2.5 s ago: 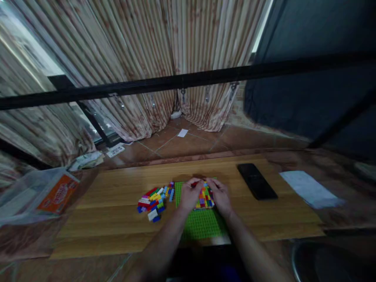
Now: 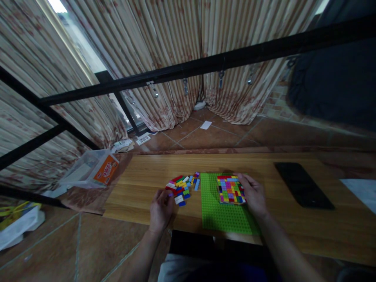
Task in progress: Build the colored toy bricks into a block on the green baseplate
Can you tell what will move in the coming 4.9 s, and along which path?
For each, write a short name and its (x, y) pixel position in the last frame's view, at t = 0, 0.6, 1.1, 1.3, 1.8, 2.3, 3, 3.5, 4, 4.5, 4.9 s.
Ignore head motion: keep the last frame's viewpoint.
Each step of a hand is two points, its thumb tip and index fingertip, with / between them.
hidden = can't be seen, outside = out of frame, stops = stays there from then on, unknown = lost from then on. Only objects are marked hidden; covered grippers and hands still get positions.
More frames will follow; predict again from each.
left hand: (171, 196)/(173, 194) (169, 197)/(170, 188) (167, 189)/(170, 186) (170, 188)/(170, 188) (170, 189)/(172, 187) (170, 191)/(175, 192) (175, 200)/(178, 200) (174, 204)/(176, 205) (177, 207)/(177, 208) (182, 211)/(185, 205) (184, 209)/(186, 202)

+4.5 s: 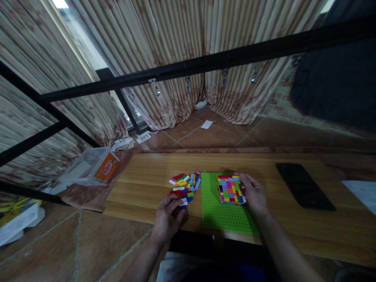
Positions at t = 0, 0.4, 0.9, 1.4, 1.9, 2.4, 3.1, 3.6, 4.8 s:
white brick: (183, 200) (182, 197) (182, 197) (181, 199) (190, 190) (217, 180) (227, 179) (225, 176) (224, 178)
left hand: (183, 210)/(185, 204) (184, 208)/(186, 201) (185, 203)/(184, 200) (183, 201)/(179, 204) (192, 191)/(191, 191) (216, 184)/(219, 181) (226, 179)/(227, 181) (227, 177)/(226, 173) (222, 175)/(226, 175)

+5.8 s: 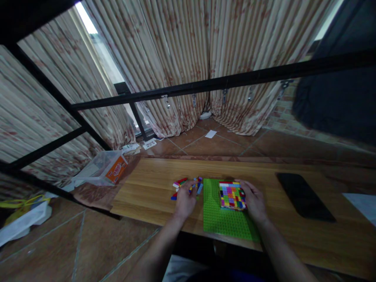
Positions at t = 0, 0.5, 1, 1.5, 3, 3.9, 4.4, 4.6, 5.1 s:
light blue brick: hidden (191, 185) (220, 188) (228, 190) (232, 188) (235, 186) (233, 187) (233, 187) hidden
left hand: (195, 188)/(199, 182) (192, 186)/(194, 185) (219, 191)/(222, 189) (226, 191)/(232, 192) (233, 190)/(231, 187) (233, 191)/(236, 187) (231, 189)/(234, 184) (230, 190)/(233, 185) (231, 184)/(232, 177)
right hand: (240, 182)/(235, 182) (240, 181)/(235, 181) (241, 180)/(234, 180) (242, 180)/(235, 181) (236, 188)/(232, 187) (263, 202)/(262, 203) (260, 202)/(259, 203) (258, 202)/(257, 203) (257, 200)/(257, 199)

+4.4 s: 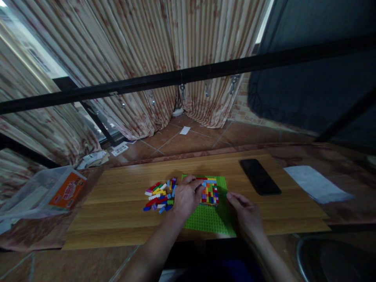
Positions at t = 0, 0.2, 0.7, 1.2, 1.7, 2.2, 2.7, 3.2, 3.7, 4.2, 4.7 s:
light blue brick: hidden hidden hidden hidden hidden hidden hidden hidden (166, 187) (191, 188) (203, 189)
left hand: (202, 187)/(204, 181) (201, 188)/(204, 182) (202, 181)/(202, 174) (203, 181)/(206, 179) (204, 181)/(208, 179) (203, 181)/(206, 181) (203, 181)/(206, 179) (167, 190)/(168, 183) (166, 188)/(170, 183) (190, 193)/(194, 185) (204, 195)/(204, 190)
right hand: (227, 194)/(227, 195) (226, 195)/(225, 194) (224, 193)/(225, 192) (222, 192)/(222, 191) (210, 183)/(210, 182) (206, 183)/(209, 178) (204, 183)/(206, 179) (218, 180)/(216, 176) stops

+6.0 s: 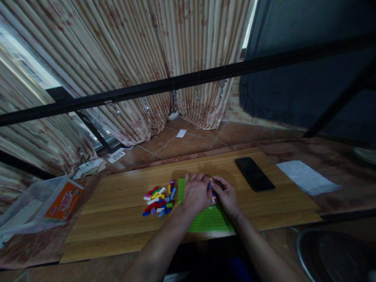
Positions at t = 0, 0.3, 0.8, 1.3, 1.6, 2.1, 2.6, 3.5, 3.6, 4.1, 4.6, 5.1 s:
light blue brick: (210, 186) (212, 186) (214, 188) (215, 193) (215, 194) (216, 197) (207, 204) (170, 209) (170, 209) hidden hidden hidden
long red brick: hidden hidden hidden hidden hidden hidden hidden (151, 209) (151, 208) (190, 203) (214, 193) (210, 192)
left hand: (210, 189)/(211, 183) (211, 190)/(211, 183) (210, 190)/(212, 184) (207, 195)/(210, 184) (208, 201)/(205, 181) (207, 204)/(197, 184) (200, 205)/(193, 186) (150, 213)/(155, 207) (149, 210)/(153, 207) (193, 208)/(196, 202) (192, 201)/(191, 191) (198, 202)/(195, 190)
right hand: (211, 183)/(211, 178) (214, 182)/(211, 179) (218, 186)/(214, 180) (219, 194)/(213, 189) (217, 198)/(214, 192) (215, 198)/(214, 193) (209, 206)/(207, 199) (172, 213)/(166, 211) (172, 214)/(166, 214) (193, 202)/(190, 201) (213, 186)/(213, 191) (208, 185)/(210, 190)

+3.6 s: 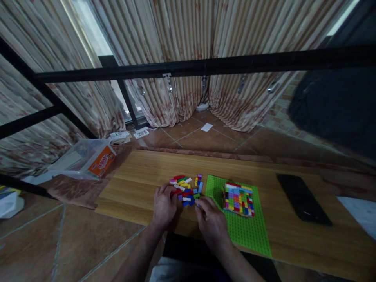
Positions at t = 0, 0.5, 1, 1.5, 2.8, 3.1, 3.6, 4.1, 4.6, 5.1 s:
long red brick: (176, 193) (228, 205) (252, 202) (246, 199) stops
left hand: (174, 194)/(178, 192) (231, 211)/(235, 206) (224, 202)/(225, 191) (230, 205)/(227, 191) (210, 207)/(214, 204) (208, 225)/(210, 233) (193, 208)/(195, 210) (178, 202)/(179, 205) (158, 176)/(158, 174) (157, 170)/(159, 167)
right hand: (199, 207)/(192, 204) (234, 205)/(227, 202) (253, 195)/(249, 199) (245, 191)/(245, 197) (248, 218)/(243, 217) (209, 239)/(204, 237) (189, 233)/(187, 227) (171, 254)/(171, 238) (197, 202)/(192, 203) (189, 186)/(187, 187)

